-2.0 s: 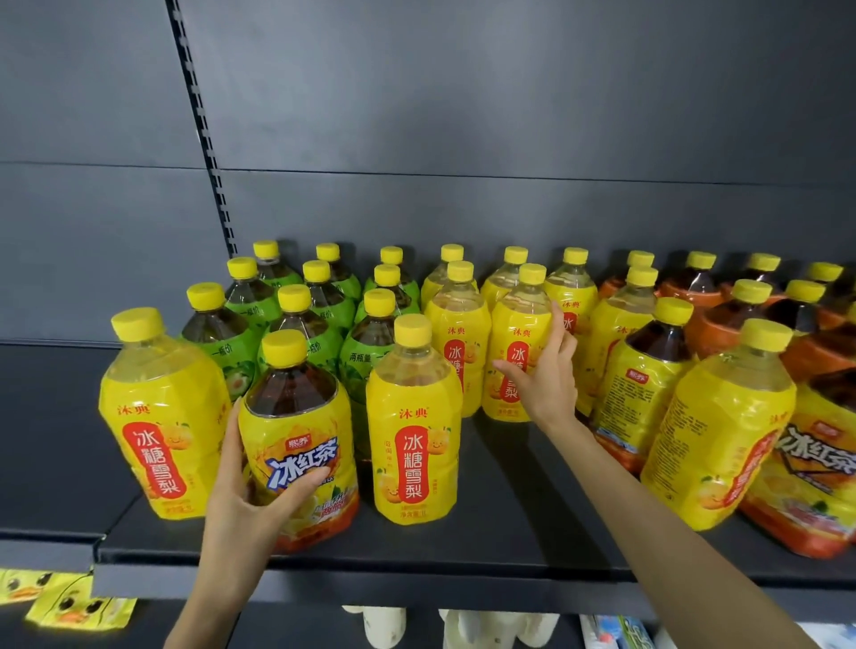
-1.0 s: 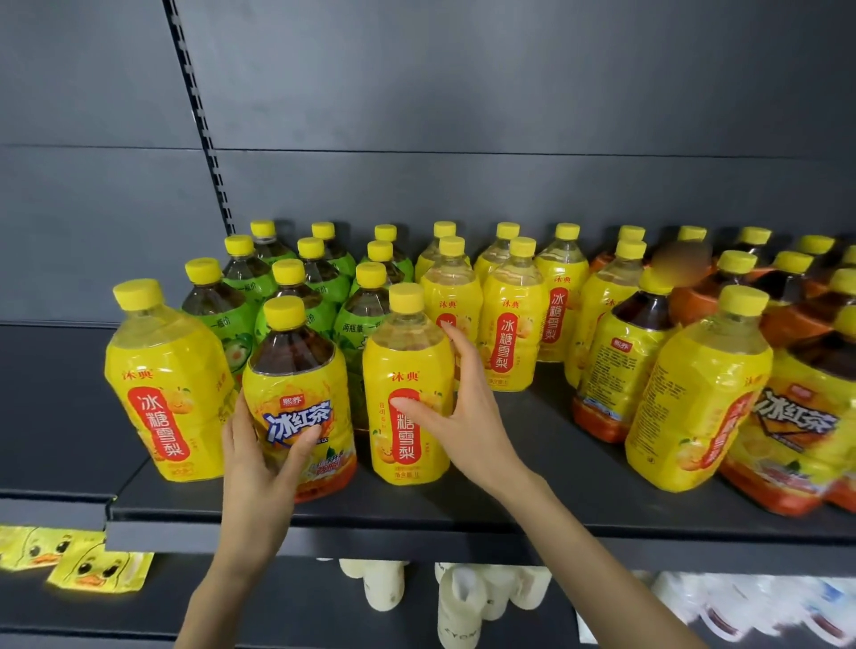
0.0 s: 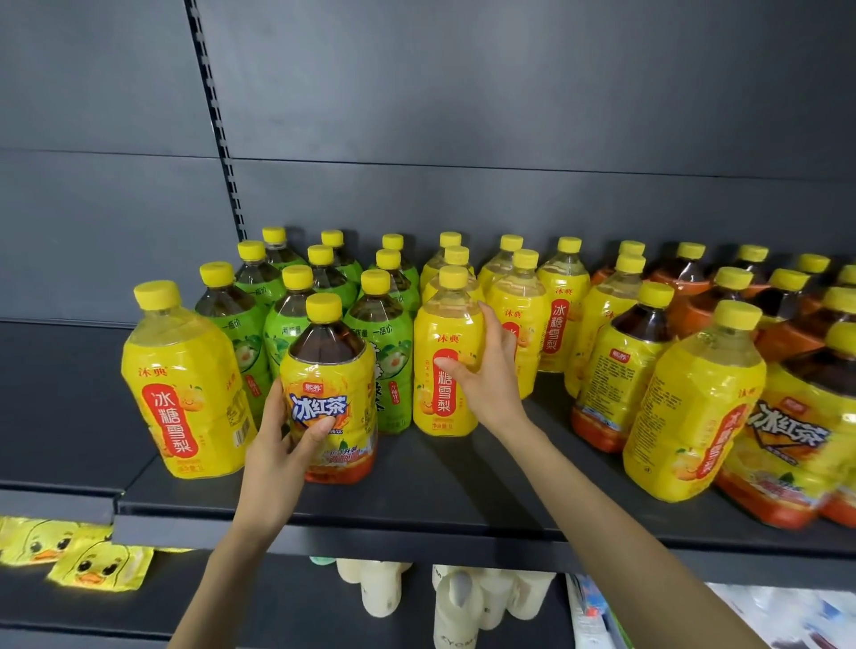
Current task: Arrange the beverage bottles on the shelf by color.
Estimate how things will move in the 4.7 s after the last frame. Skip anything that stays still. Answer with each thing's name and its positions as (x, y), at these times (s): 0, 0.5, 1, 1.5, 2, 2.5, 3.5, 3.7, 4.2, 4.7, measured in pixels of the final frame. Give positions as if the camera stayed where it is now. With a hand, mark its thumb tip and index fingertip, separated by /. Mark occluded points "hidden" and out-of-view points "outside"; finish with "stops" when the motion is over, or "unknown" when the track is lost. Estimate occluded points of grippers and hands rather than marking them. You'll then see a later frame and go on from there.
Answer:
yellow pear drink bottle: (186, 387) (186, 387) (180, 386) (175, 426) (265, 448) (450, 421) (427, 444) (427, 442) (455, 431) (447, 434)
yellow pear drink bottle: (694, 404) (694, 404) (694, 404) (693, 410) (699, 416) (710, 425) (563, 384) (554, 375) (591, 364) (591, 364)
left hand: (329, 419)/(300, 368) (288, 421)/(276, 388) (238, 405)/(123, 363) (236, 439)/(119, 393) (331, 480)/(183, 393) (500, 465)/(372, 350) (479, 497)/(355, 376) (478, 497)/(355, 378) (502, 479)/(390, 368) (493, 487)/(379, 373)
right hand: (437, 352)/(482, 300) (466, 368)/(489, 322) (560, 427)/(571, 391) (669, 402)/(769, 364) (671, 408)/(773, 370) (686, 442)/(757, 389) (516, 415)/(579, 354) (509, 405)/(565, 342) (603, 377)/(661, 337) (596, 393)/(677, 344)

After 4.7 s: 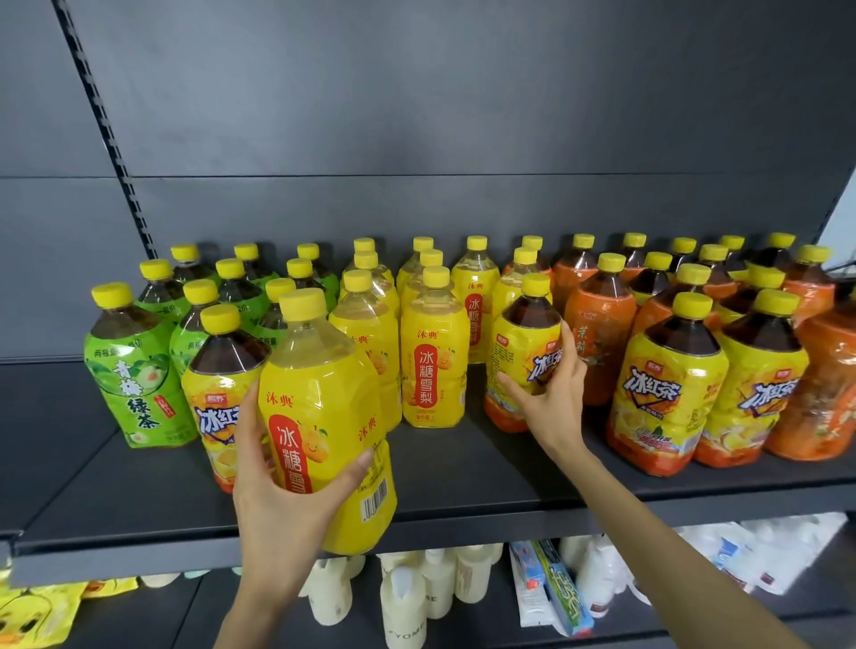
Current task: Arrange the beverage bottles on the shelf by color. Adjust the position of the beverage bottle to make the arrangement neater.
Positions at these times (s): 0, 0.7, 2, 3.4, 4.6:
yellow pear drink bottle: (326, 423) (346, 432) (360, 444) (509, 368) (511, 362)
iced black tea bottle: (523, 356) (505, 364) (414, 391) stops
left hand: (373, 466)/(263, 373) (393, 480)/(282, 379) (414, 494)/(301, 390) (448, 379)/(383, 310) (450, 373)/(382, 310)
right hand: (500, 375)/(565, 324) (513, 391)/(534, 345) (436, 409)/(428, 367) (516, 362)/(527, 308) (513, 308)/(504, 250)

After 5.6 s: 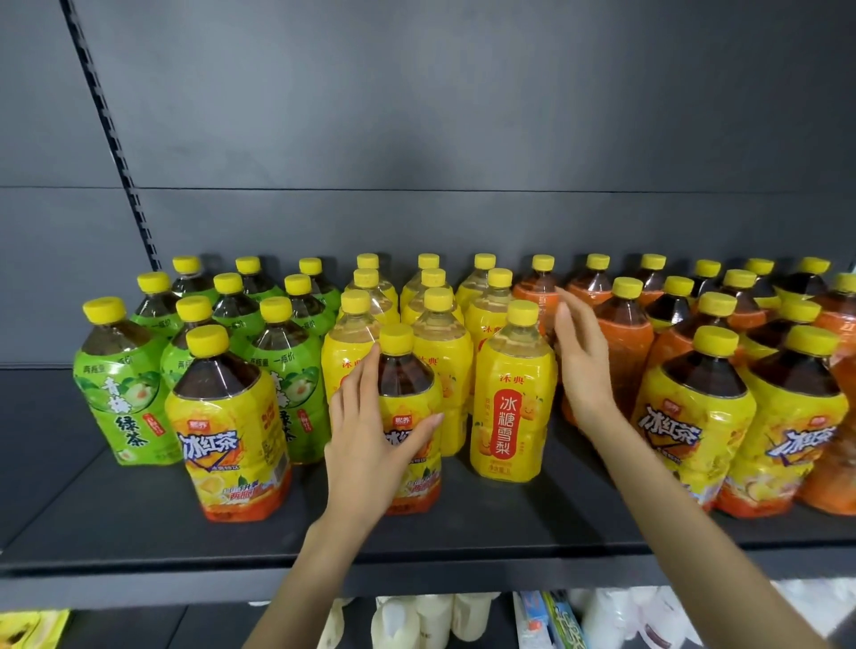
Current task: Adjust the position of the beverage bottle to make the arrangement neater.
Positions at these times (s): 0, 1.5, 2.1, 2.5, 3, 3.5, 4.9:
yellow pear drink bottle: (514, 397) (508, 370) stops
iced black tea bottle: (227, 428) (225, 424) (246, 426) (306, 427) (326, 424) stops
iced black tea bottle: (405, 422) (400, 423) (400, 423) (400, 422) (417, 416) (472, 418) (511, 416)
orange jasmine tea bottle: (619, 345) (619, 345) (619, 345) (619, 345) (619, 345) (619, 345) (581, 342)
left hand: (445, 409)/(375, 335) (277, 444)/(153, 433) (302, 462)/(193, 421) (350, 482)/(262, 419) (367, 473)/(281, 416) (518, 424)/(443, 361) (558, 418)/(480, 359)
right hand: (555, 307)/(553, 289) (444, 397)/(525, 341) (422, 441)/(468, 379) (356, 461)/(444, 385) (403, 460)/(458, 397) (558, 392)/(547, 344) (561, 298)/(547, 280)

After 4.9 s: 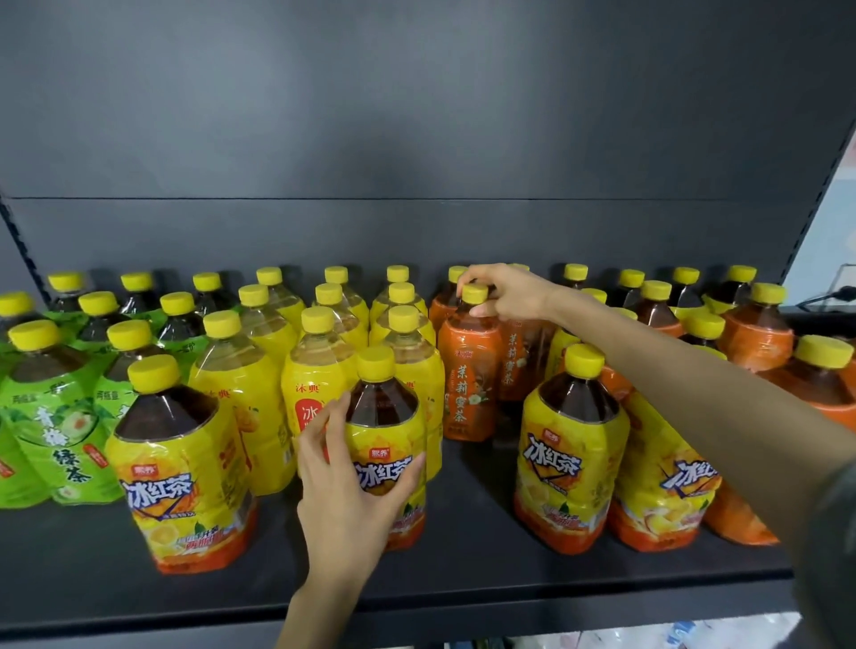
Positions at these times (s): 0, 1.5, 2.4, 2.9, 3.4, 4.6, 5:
iced black tea bottle: (384, 451) (350, 446) (339, 451) stops
orange jasmine tea bottle: (469, 365) (467, 340) stops
iced black tea bottle: (570, 454) (537, 451) (465, 468) (459, 467) (460, 465) (459, 458) (459, 458)
orange jasmine tea bottle: (613, 375) (613, 375) (613, 375) (572, 404) (538, 384) (541, 393) (541, 393)
iced black tea bottle: (572, 341) (572, 341) (572, 341) (572, 341) (572, 341) (600, 382) (603, 404)
left hand: (429, 454)/(348, 388) (389, 451)/(307, 397) (514, 467)/(445, 384) (502, 467)/(436, 385) (502, 467)/(438, 384) (503, 466)/(438, 384) (500, 458)/(436, 383)
right hand: (469, 314)/(455, 294) (530, 375)/(524, 351) (606, 290)/(599, 284) (568, 343)/(560, 310) (532, 326)/(527, 298) (598, 318)/(607, 295) (611, 336)/(606, 311)

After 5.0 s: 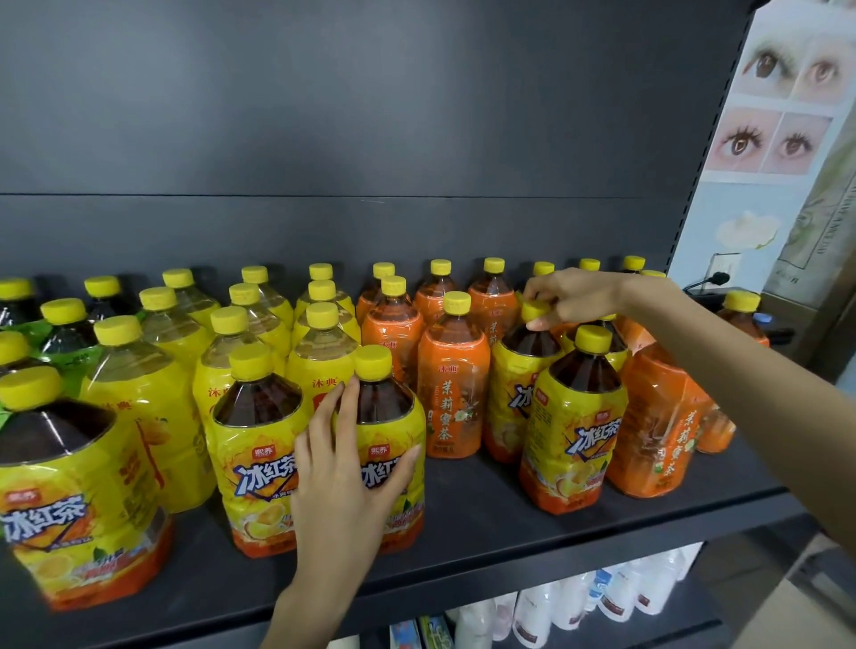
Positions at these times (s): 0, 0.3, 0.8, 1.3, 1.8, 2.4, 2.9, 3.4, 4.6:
orange jasmine tea bottle: (453, 377) (453, 377) (454, 377) (457, 367) (452, 350) (457, 332) stops
iced black tea bottle: (519, 385) (519, 393) (518, 391) (518, 391) (518, 391) (518, 391) (518, 391) (518, 391) (562, 398)
iced black tea bottle: (574, 423) (574, 423) (574, 423) (574, 423) (574, 423) (574, 423) (581, 434) (569, 444) (528, 410)
orange jasmine tea bottle: (662, 415) (662, 415) (662, 415) (662, 415) (662, 415) (662, 415) (662, 415) (662, 415) (830, 412)
left hand: (419, 441)/(357, 375) (419, 441)/(355, 376) (419, 440)/(358, 374) (418, 440)/(355, 372) (417, 439)/(354, 372) (421, 437)/(356, 371) (481, 438)/(449, 373) (580, 458)/(522, 366) (595, 408)/(558, 324)
right hand: (524, 322)/(519, 299) (516, 326)/(505, 305) (450, 334)/(439, 301) (456, 315)/(447, 286) (452, 309)/(440, 282) (473, 288)/(471, 260) (567, 381)/(615, 338) (559, 382)/(534, 359) (657, 401)/(709, 352)

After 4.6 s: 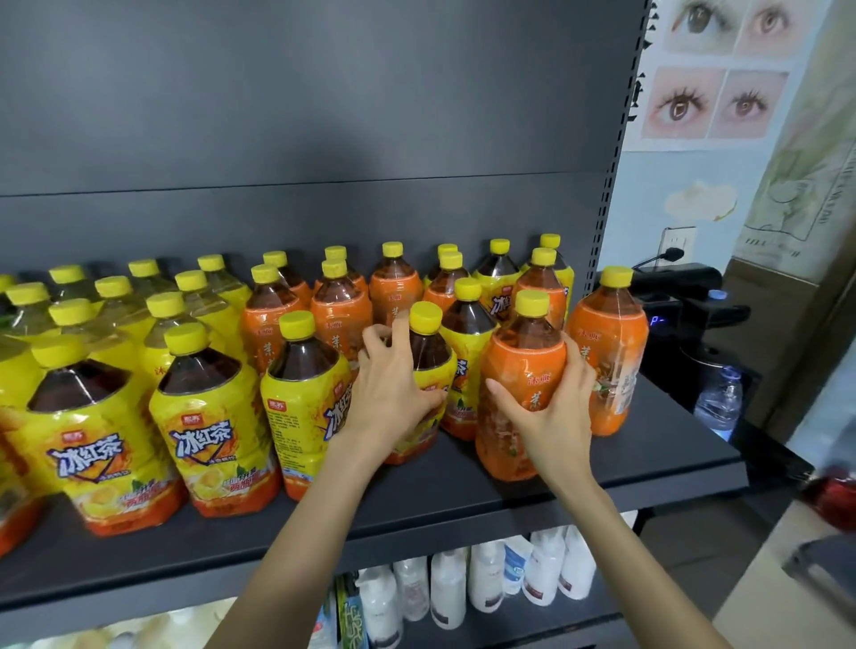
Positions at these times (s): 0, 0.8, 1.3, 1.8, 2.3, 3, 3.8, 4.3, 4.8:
iced black tea bottle: (420, 381) (311, 470) (215, 484) (223, 466) (260, 453) (292, 440) (414, 376) (407, 362) (407, 362)
orange jasmine tea bottle: (522, 388) (472, 437) (365, 354) (386, 340) (384, 330) (387, 301) stops
orange jasmine tea bottle: (606, 352) (606, 352) (606, 352) (606, 352) (606, 352) (606, 352) (599, 354) (565, 398) (394, 451)
left hand: (446, 391)/(407, 307) (358, 441)/(275, 366) (277, 458)/(194, 386) (296, 454)/(224, 382) (330, 446)/(263, 376) (363, 432)/(296, 367) (444, 371)/(390, 314) (484, 405)/(432, 338) (407, 511)/(372, 408)
right hand: (489, 383)/(560, 331) (463, 422)/(508, 348) (352, 346)/(407, 297) (371, 337)/(433, 293) (382, 355)/(405, 286) (402, 353)/(405, 301) (574, 377)/(632, 338) (551, 436)/(587, 384) (397, 506)/(415, 413)

